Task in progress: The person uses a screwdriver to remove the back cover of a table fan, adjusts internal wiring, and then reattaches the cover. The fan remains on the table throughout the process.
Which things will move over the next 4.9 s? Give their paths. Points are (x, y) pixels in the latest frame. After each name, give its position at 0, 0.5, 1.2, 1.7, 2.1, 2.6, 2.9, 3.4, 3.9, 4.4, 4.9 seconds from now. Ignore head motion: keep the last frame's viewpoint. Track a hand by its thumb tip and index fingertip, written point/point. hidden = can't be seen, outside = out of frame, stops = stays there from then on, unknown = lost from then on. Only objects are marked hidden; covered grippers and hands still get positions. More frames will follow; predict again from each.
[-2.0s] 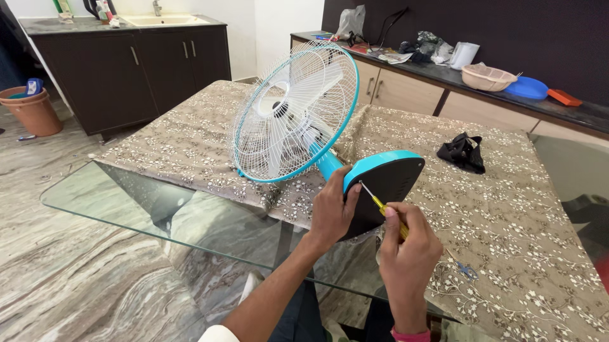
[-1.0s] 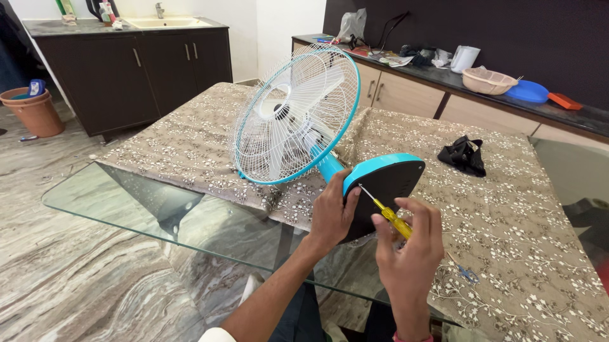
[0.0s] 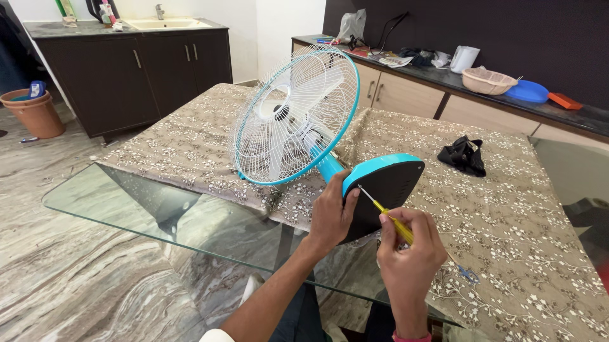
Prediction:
yellow-handled screwdriver: (387, 215) (387, 212) (385, 215) (389, 211) (386, 213) (384, 213) (385, 214) (386, 216) (375, 221) (390, 215) (410, 214)
left hand: (357, 187)/(350, 173) (356, 187)/(349, 172) (358, 187)/(350, 171) (358, 186)/(351, 170) (358, 186)/(351, 171) (358, 186)/(351, 170) (359, 187)/(351, 171) (359, 187)/(351, 171) (359, 191)/(351, 161) (358, 194)/(370, 183) (365, 190)/(362, 183)
right hand: (384, 215)/(393, 216) (389, 213)/(397, 214) (382, 218)/(394, 215) (383, 214)/(398, 214) (384, 215)/(395, 218) (384, 212)/(391, 218) (373, 216)/(389, 208) (378, 215)/(390, 215) (389, 212)/(391, 210) (404, 210)/(393, 215) (427, 211)/(412, 211)

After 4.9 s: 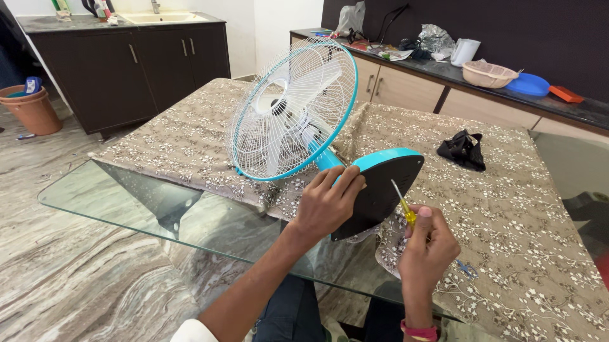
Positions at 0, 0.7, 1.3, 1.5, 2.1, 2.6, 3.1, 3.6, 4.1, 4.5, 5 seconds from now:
yellow-handled screwdriver: (407, 210) (403, 201) (396, 214) (402, 213) (445, 219) (432, 235) (438, 242) (440, 226) (427, 202) stops
left hand: (362, 186)/(359, 179) (380, 204)/(378, 196) (376, 213)/(383, 207) (383, 220)/(389, 207) (397, 194)/(397, 178) (391, 168)/(366, 151) (395, 178)/(381, 155) (394, 173)/(370, 160) (398, 174)/(376, 157) stops
right hand: (424, 206)/(409, 207) (400, 208)/(391, 209) (384, 217)/(384, 212) (391, 215)/(389, 210) (436, 215)/(443, 218) (429, 238)/(437, 239) (432, 244)/(441, 244) (432, 219)/(438, 222) (426, 202)/(426, 195) (421, 201)/(425, 194) (420, 203)/(425, 197)

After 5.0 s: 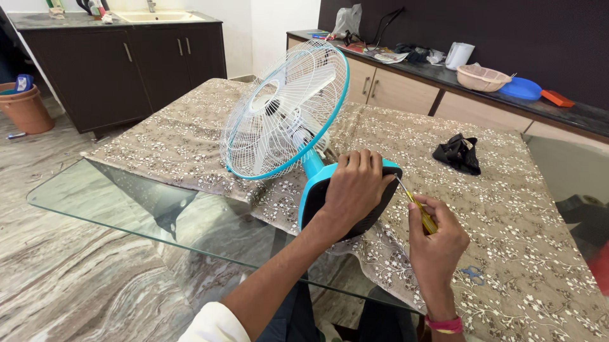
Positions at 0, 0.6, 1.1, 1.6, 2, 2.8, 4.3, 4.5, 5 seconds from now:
right hand: (413, 206)/(418, 200) (412, 207)/(415, 197) (410, 210)/(429, 202) (416, 201)/(424, 203) (416, 204)/(428, 199) (419, 200)/(426, 199) (414, 206)/(425, 206) (412, 204)/(431, 200) (414, 214)/(414, 202)

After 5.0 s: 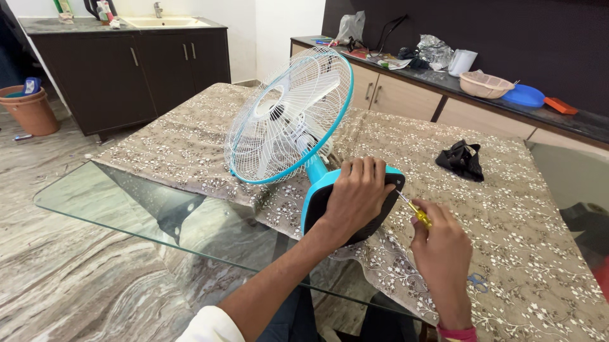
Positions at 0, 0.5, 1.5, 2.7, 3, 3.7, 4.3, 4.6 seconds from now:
yellow-handled screwdriver: (420, 214) (423, 202) (428, 197) (440, 239) (408, 247) (390, 254) stops
left hand: (391, 187)/(371, 165) (386, 185)/(372, 168) (387, 184)/(372, 168) (340, 209)/(338, 188) (332, 232)/(306, 201) (335, 239)/(322, 230) (333, 243)/(323, 228) (332, 245)/(322, 229)
right hand: (417, 219)/(417, 206) (399, 186)/(404, 186) (399, 183)/(402, 181) (429, 243)/(433, 244) (403, 254)/(403, 240) (391, 258)/(390, 251) (387, 260)/(388, 248) (393, 267)/(389, 245)

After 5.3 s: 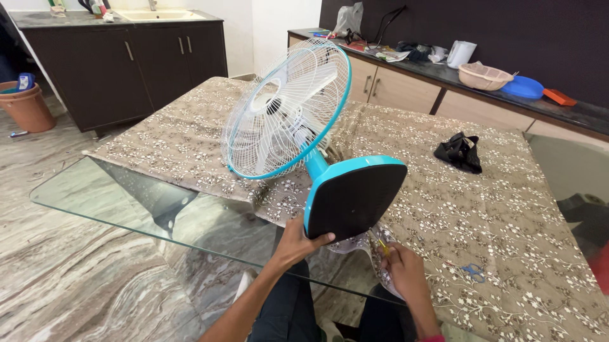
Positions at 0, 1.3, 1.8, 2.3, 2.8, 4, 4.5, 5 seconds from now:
yellow-handled screwdriver: (384, 247) (388, 249) (390, 251) (386, 249) (385, 249) (387, 235) (388, 232) (389, 230)
left hand: (333, 238)/(323, 219) (335, 238)/(324, 219) (335, 239)/(325, 219) (334, 232)/(317, 201) (333, 231)/(313, 207) (329, 235)/(313, 205) (320, 239)/(308, 205) (319, 231)/(313, 209)
right hand: (392, 246)/(381, 248) (388, 250)/(387, 243) (385, 248)/(390, 246) (378, 249)/(389, 241) (381, 252)/(389, 246) (377, 234)/(383, 236) (372, 234)/(376, 230) (370, 231)/(376, 230)

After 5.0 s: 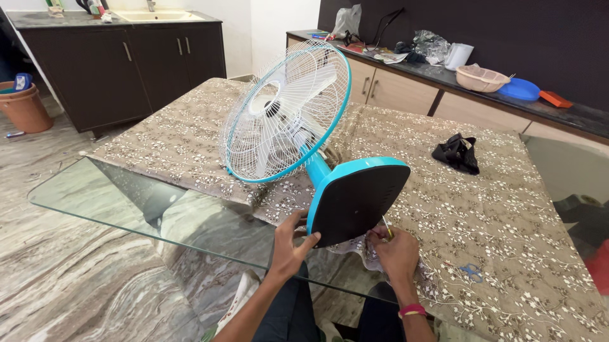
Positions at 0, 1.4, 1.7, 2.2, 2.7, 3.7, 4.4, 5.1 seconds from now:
yellow-handled screwdriver: (389, 232) (387, 234) (385, 238) (439, 242) (445, 240) (341, 278) (368, 262) (375, 264)
left hand: (319, 233)/(313, 210) (326, 233)/(315, 215) (326, 234)/(316, 216) (317, 240)/(312, 214) (317, 240)/(312, 212) (318, 212)/(309, 199) (358, 238)/(344, 214) (362, 240)/(346, 217)
right hand: (369, 233)/(376, 232) (370, 241)/(376, 234) (374, 239)/(379, 233) (424, 242)/(431, 242) (433, 245)/(441, 235) (347, 278)/(345, 269) (368, 266)/(369, 258) (374, 265)/(370, 254)

